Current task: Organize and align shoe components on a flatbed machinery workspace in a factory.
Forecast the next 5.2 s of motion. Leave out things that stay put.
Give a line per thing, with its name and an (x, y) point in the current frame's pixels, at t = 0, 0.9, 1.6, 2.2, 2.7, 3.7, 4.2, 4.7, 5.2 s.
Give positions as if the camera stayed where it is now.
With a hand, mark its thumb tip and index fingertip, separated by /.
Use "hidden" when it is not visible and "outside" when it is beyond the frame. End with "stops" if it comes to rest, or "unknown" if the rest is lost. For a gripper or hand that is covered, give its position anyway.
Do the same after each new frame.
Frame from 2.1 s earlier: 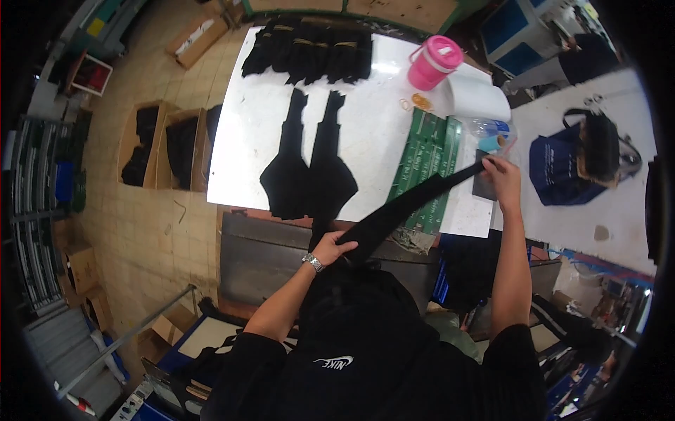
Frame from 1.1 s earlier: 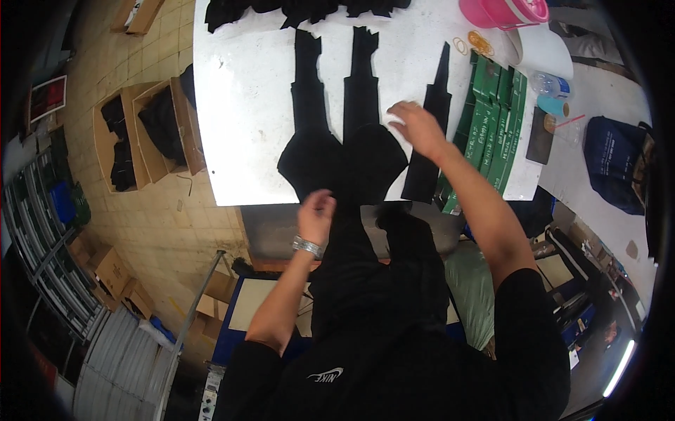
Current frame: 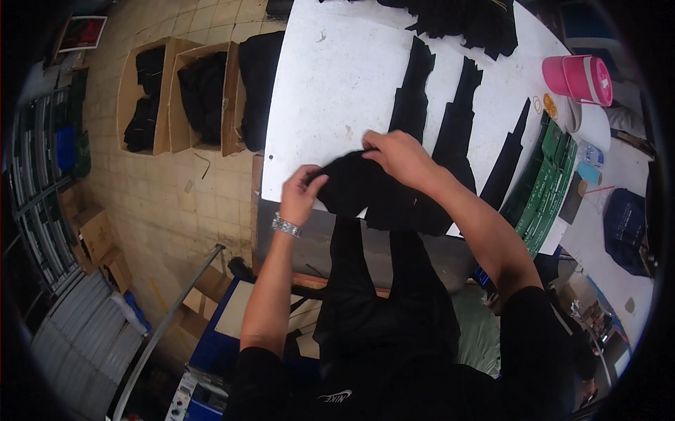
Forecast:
stack of rounded black fabric panels: (348, 184) (324, 129) (324, 129) (324, 129) (324, 129) (335, 138) (333, 135) (350, 145) (421, 265)
stack of long black fabric strips: (409, 114) (399, 134) (390, 109) (346, 80) (330, 121) (330, 114) (326, 113) (332, 122) (373, 195)
left hand: (325, 177)/(321, 169) (386, 206)/(365, 177) (372, 207)/(371, 190) (342, 113)/(339, 110) (293, 61)/(344, 90) (324, 138)/(317, 129) (319, 132)/(308, 125) (335, 131)/(335, 132) (371, 203)/(368, 183)
right hand: (368, 154)/(373, 149) (398, 95)/(416, 84) (395, 44)/(422, 0) (353, 22)/outside (331, 181)/(311, 156) (347, 136)/(352, 133) (335, 149)/(333, 140) (350, 167)/(344, 147) (369, 255)/(364, 240)

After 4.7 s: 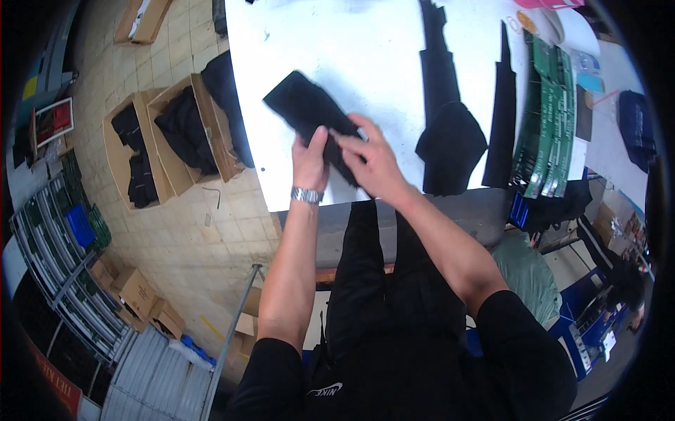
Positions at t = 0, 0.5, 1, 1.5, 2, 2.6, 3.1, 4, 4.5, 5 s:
stack of rounded black fabric panels: (327, 132) (438, 245) (477, 214) (557, 222) (556, 157) (625, 218) (601, 233) hidden hidden outside
stack of long black fabric strips: (311, 114) (357, 168) (386, 189) (462, 217) (455, 130) (560, 126) (546, 135) (623, 141) (496, 4) outside
yellow rubber band: (513, 26) (513, 26) (513, 26) (496, 15) hidden hidden (588, 238) (628, 242) (548, 43) outside
left hand: (319, 121)/(320, 122) (376, 184)/(368, 163) (401, 192)/(384, 172) (493, 233)/(465, 216) (483, 152)/(453, 132) (556, 155)/(550, 139) (544, 164)/(536, 147) (607, 234)/(603, 182) (519, 187)/(532, 143) outside
right hand: (346, 152)/(334, 134) (390, 238)/(380, 225) (506, 49)/(501, 49) (489, 20)/(487, 17) (499, 32)/(497, 27) (579, 187)/(591, 154) (584, 225)/(586, 208) (631, 289)/(627, 206) (545, 281)/(582, 106) (518, 192)/(523, 169)

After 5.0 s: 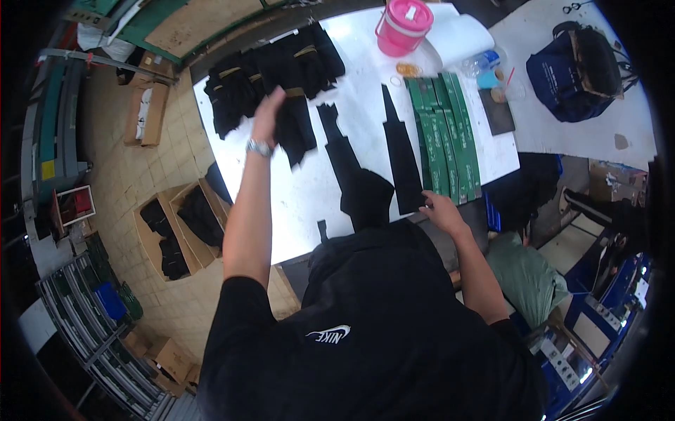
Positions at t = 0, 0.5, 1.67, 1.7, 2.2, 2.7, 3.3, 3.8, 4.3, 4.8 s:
stack of rounded black fabric panels: (367, 197) (365, 196) (284, 192) (284, 192) (284, 192) (284, 192) (284, 192) (284, 192) (289, 188) (292, 185)
stack of long black fabric strips: (343, 160) (343, 160) (343, 160) (343, 160) (341, 179) (322, 170) (289, 173) (296, 188) (296, 186) (300, 177)
left hand: (281, 90)/(284, 90) (357, 212)/(341, 204) (284, 215)/(272, 211) (282, 216)/(269, 211) (350, 190)/(331, 176) (348, 228)/(347, 215) (287, 172)/(292, 169) (269, 167)/(265, 169) (286, 195)/(279, 201) (312, 189)/(309, 192)
right hand: (421, 211)/(424, 192) (369, 176)/(370, 166) (329, 150)/(337, 135) (337, 142)/(349, 124) (337, 158)/(341, 148) (308, 141)/(310, 130) (274, 132)/(281, 125) (326, 230)/(310, 223) (324, 190)/(330, 191) (317, 190)/(317, 190)

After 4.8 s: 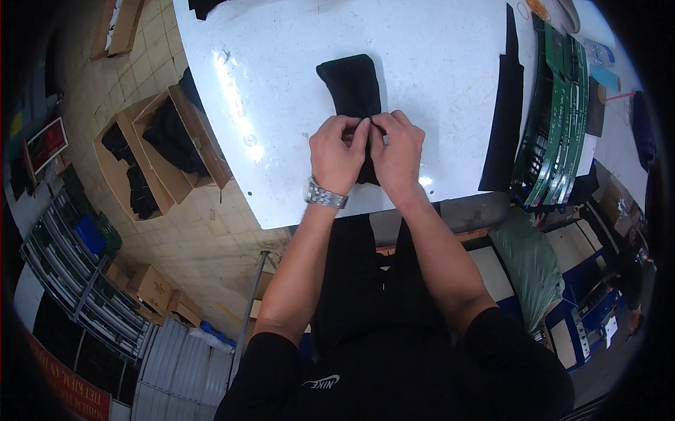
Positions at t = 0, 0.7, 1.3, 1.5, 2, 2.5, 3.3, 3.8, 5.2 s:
stack of rounded black fabric panels: (356, 121) (368, 116) (405, 124) (403, 145) (460, 223) (597, 254) (561, 301) (582, 284) hidden
stack of long black fabric strips: (353, 97) (352, 93) (340, 104) (343, 131) (382, 199) (479, 138) (521, 153) (575, 191) hidden
yellow rubber band: (522, 10) (522, 10) (522, 10) (522, 10) outside (525, 141) (565, 248) (569, 317) hidden
left hand: (367, 122)/(358, 125) (366, 111)/(334, 115) (359, 121)/(347, 113) (358, 142)/(348, 131) (407, 217)/(396, 198) (506, 196)/(495, 152) (500, 198)/(508, 174) (566, 204)/(558, 184) outside
right hand: (373, 125)/(374, 123) (375, 126)/(376, 119) (370, 159)/(369, 138) (451, 110)/(450, 93) outside (543, 143)/(531, 134) (580, 301)/(595, 279) outside/(592, 372) (473, 251)/(482, 241)

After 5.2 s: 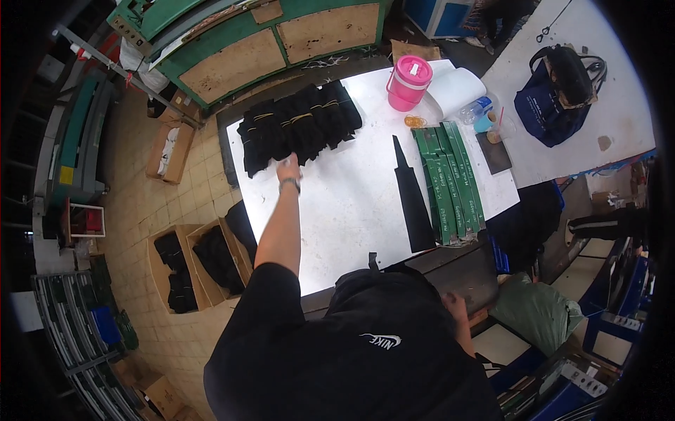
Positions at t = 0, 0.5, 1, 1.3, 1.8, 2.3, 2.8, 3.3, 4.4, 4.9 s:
left hand: (296, 154)/(298, 159) (339, 267)/(336, 262) (374, 218)/(377, 205) (457, 265)/(455, 264) (521, 291)/(522, 289) (571, 370)/(560, 378) unknown
right hand: (445, 307)/(452, 299) (403, 348)/(404, 347) (412, 348)/(413, 345) (480, 389)/(480, 389) (472, 396)/(471, 396) (482, 372)/(475, 375) (457, 398)/(447, 402) outside outside outside

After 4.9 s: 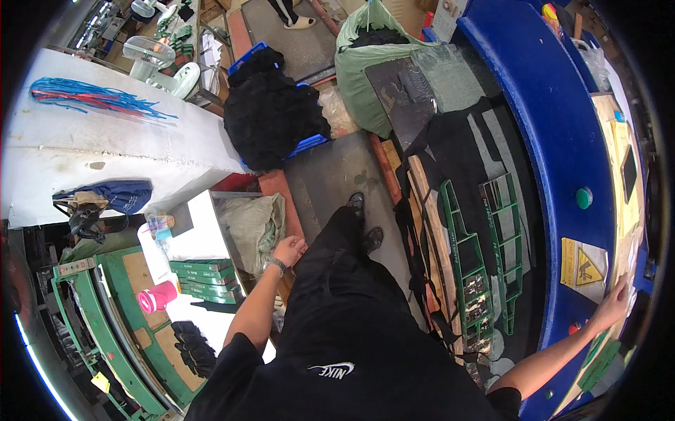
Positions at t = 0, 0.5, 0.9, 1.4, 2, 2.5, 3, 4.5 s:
wooden stick: (578, 26) (578, 26) (578, 26) (578, 26) (578, 26) (578, 26) hidden outside
left hand: (303, 240)/(305, 243) (286, 212)/(288, 218) (317, 208)/(312, 216) (326, 205)/(318, 217) (300, 215)/(297, 226) (287, 185)/(287, 194) (288, 161)/(293, 165) outside
right hand: (622, 277)/(624, 278) (602, 249)/(604, 246) (618, 266)/(612, 269) (618, 263)/(613, 267) (620, 121)/(613, 106) (586, 36)/(595, 43) unknown

